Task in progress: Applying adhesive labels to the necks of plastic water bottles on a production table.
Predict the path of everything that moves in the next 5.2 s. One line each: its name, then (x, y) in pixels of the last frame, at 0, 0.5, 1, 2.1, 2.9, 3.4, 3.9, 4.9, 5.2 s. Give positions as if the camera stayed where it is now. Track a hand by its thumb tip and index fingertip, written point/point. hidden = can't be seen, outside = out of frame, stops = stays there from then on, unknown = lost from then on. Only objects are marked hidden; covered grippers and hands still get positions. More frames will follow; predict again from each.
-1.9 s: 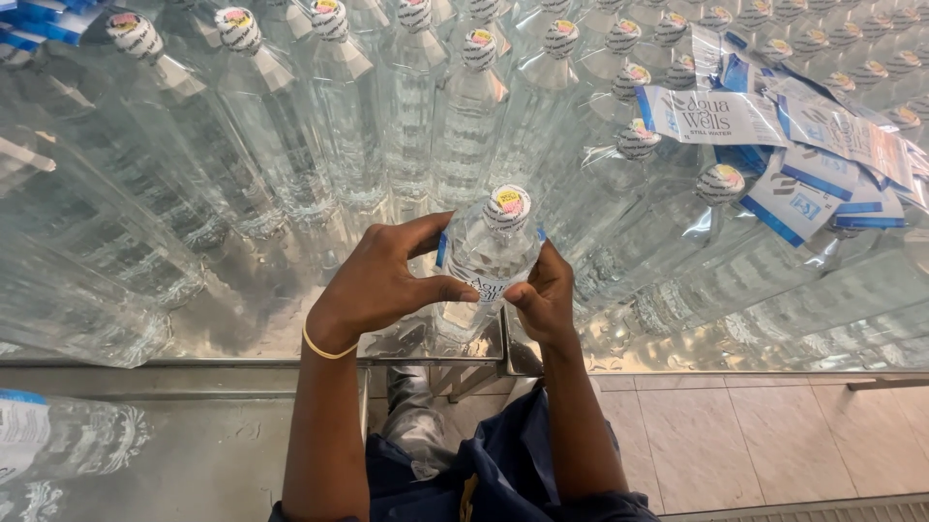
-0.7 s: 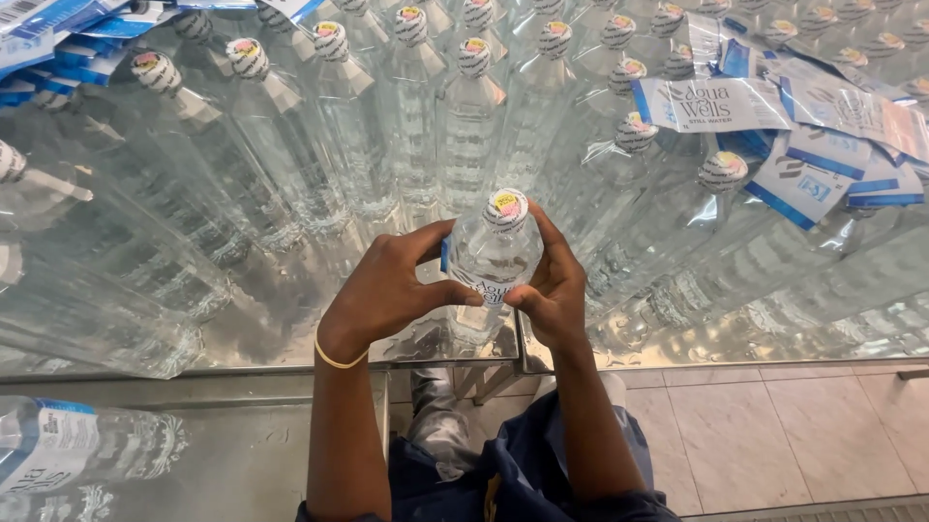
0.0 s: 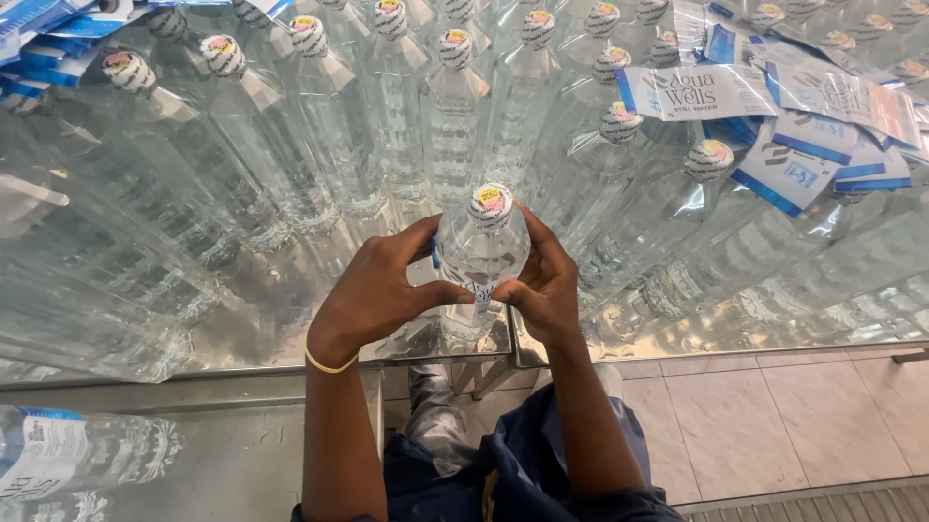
left hand: (481, 305)/(467, 219) (480, 304)/(468, 227) (470, 303)/(462, 220) (428, 268)/(427, 275) (467, 301)/(456, 229) (492, 306)/(453, 242) (450, 275)/(457, 243) (439, 254)/(447, 251) (426, 246)/(436, 243)
right hand: (500, 293)/(523, 202) (498, 293)/(516, 206) (501, 291)/(510, 212) (514, 281)/(508, 216) (518, 280)/(511, 213) (521, 276)/(510, 215) (523, 275)/(506, 220) (531, 273)/(507, 224) (529, 275)/(499, 224)

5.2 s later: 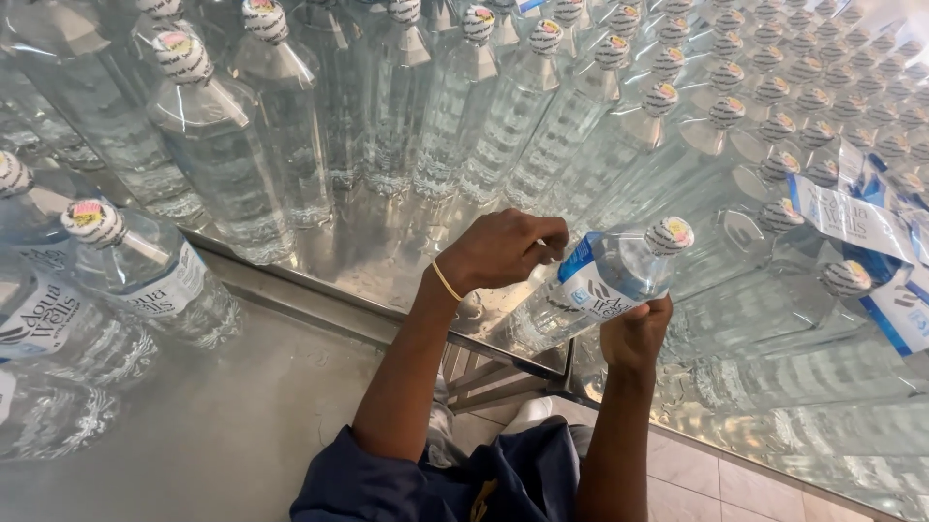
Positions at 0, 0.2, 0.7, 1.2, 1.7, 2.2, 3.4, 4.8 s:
clear water bottle with Aqua Wells label: (595, 287) (594, 285) (605, 281) (589, 273) (611, 269) (616, 260) (610, 264) (595, 268)
left hand: (554, 248)/(562, 250) (556, 233)/(556, 234) (618, 298)/(598, 223) (602, 269)/(635, 218) (619, 292)/(647, 213) (626, 277)/(642, 210) (610, 257)/(633, 208) (591, 253)/(613, 204)
right hand: (650, 309)/(627, 256) (645, 307)/(625, 258) (627, 311)/(628, 252) (635, 273)/(610, 242) (661, 300)/(647, 224) (646, 272)/(648, 212) (635, 286)/(633, 225) (632, 295)/(635, 232)

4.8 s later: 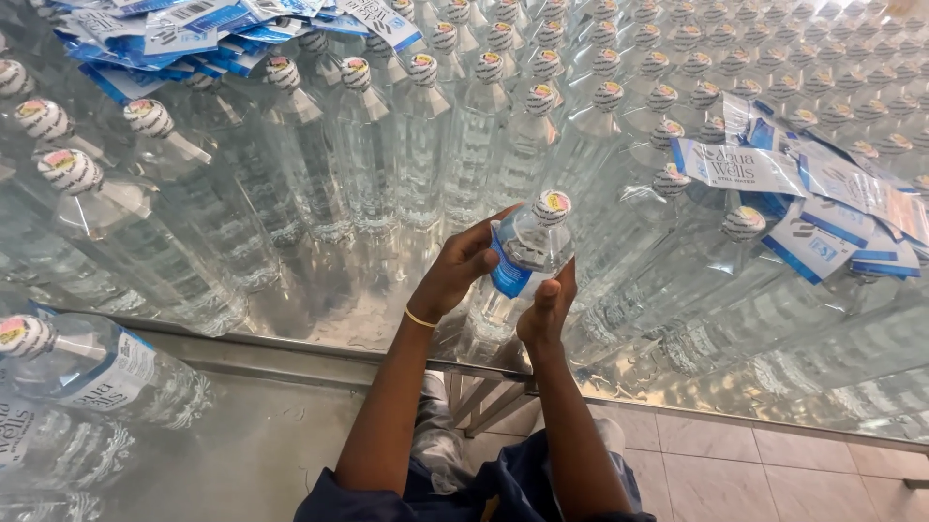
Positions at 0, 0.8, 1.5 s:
left hand: (500, 257)/(518, 205) (500, 258)/(514, 203) (539, 281)/(523, 198)
right hand: (557, 286)/(556, 225) (555, 285)/(557, 224) (463, 313)/(538, 275)

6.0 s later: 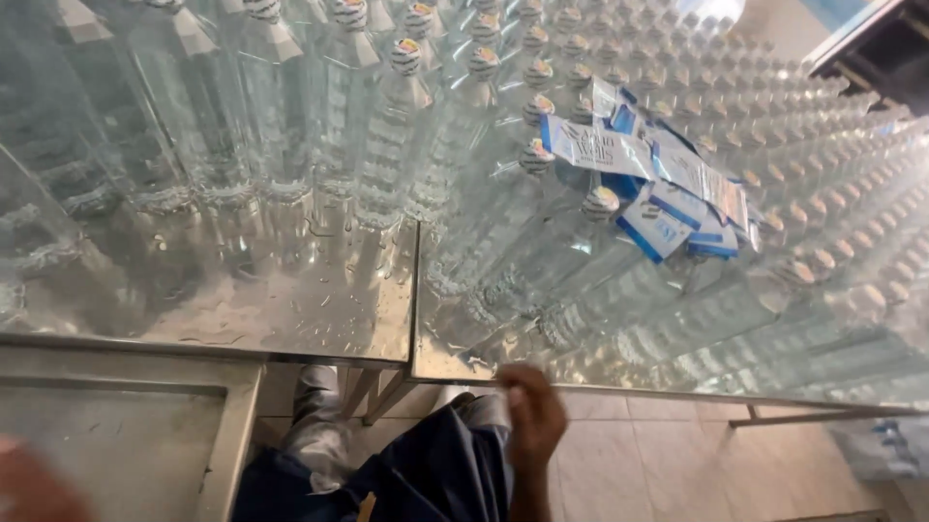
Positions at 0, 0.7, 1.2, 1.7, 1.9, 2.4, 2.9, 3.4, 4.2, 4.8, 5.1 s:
clear plastic water bottle: (483, 232) (483, 232) (419, 234) (378, 239) (378, 239) (401, 248) stops
blue and white Aqua Wells sleeve label: (598, 148) (598, 148) (386, 262) (404, 297) (402, 328) (501, 372) (459, 366) (453, 352) (447, 360) (456, 333) (451, 338)
right hand: (507, 393)/(495, 382) (570, 314)/(607, 311) (469, 227)/(464, 199) (408, 292)/(412, 297) (429, 320)/(427, 314) (512, 387)/(497, 347) (489, 377)/(477, 354) (467, 367)/(462, 373) (462, 365)/(447, 369) (480, 340)/(466, 346) (466, 345)/(462, 356)

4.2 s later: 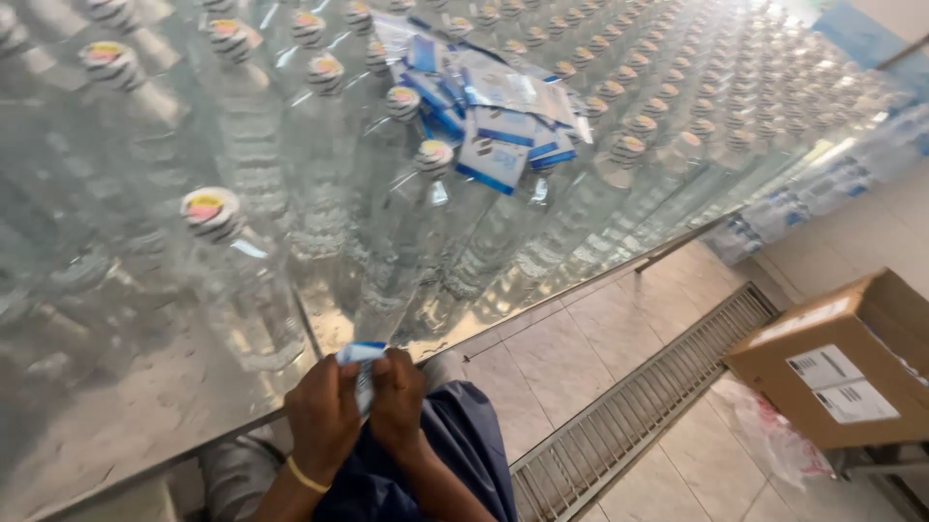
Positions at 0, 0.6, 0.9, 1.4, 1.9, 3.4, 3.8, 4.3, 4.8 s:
blue and white Aqua Wells sleeve label: (361, 367) (372, 335) (366, 344) (376, 341) (382, 352) (404, 335) (229, 188) (167, 247) (224, 225)
left hand: (351, 366)/(345, 380) (348, 350)/(327, 359) (330, 343)/(331, 350) (323, 348)/(332, 354) (369, 376)/(354, 365) (366, 396)/(353, 352) (334, 394)/(323, 364) (222, 379)/(212, 351) (215, 294)/(118, 174)
right hand: (379, 362)/(371, 370) (388, 329)/(378, 340) (377, 340)/(378, 351) (404, 336)/(393, 337) (392, 337)/(392, 343) (432, 336)/(426, 331) (215, 217)/(240, 213) (74, 263)/(99, 234) (279, 219)/(276, 143)

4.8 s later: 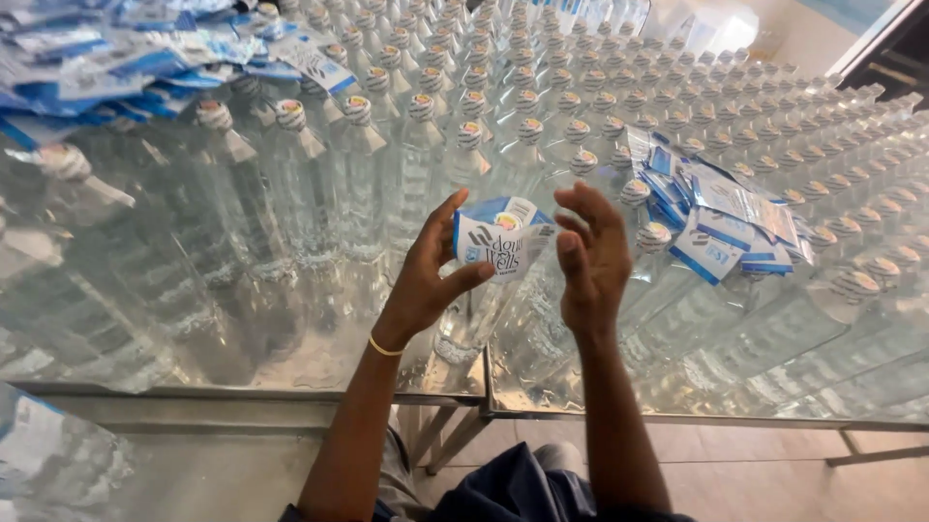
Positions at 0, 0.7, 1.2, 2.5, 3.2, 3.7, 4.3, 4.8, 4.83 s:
left hand: (495, 276)/(461, 193) (495, 289)/(472, 204) (487, 292)/(474, 223) (482, 293)/(468, 229) (483, 297)/(468, 208) (490, 290)/(483, 217) (490, 293)/(474, 225) (481, 288)/(472, 209) (481, 288)/(473, 208)
right hand: (565, 236)/(565, 193) (522, 281)/(529, 227) (525, 294)/(531, 238) (515, 290)/(509, 247) (525, 286)/(526, 229) (521, 279)/(523, 234) (526, 271)/(514, 225) (510, 282)/(519, 226) (508, 284)/(519, 228)

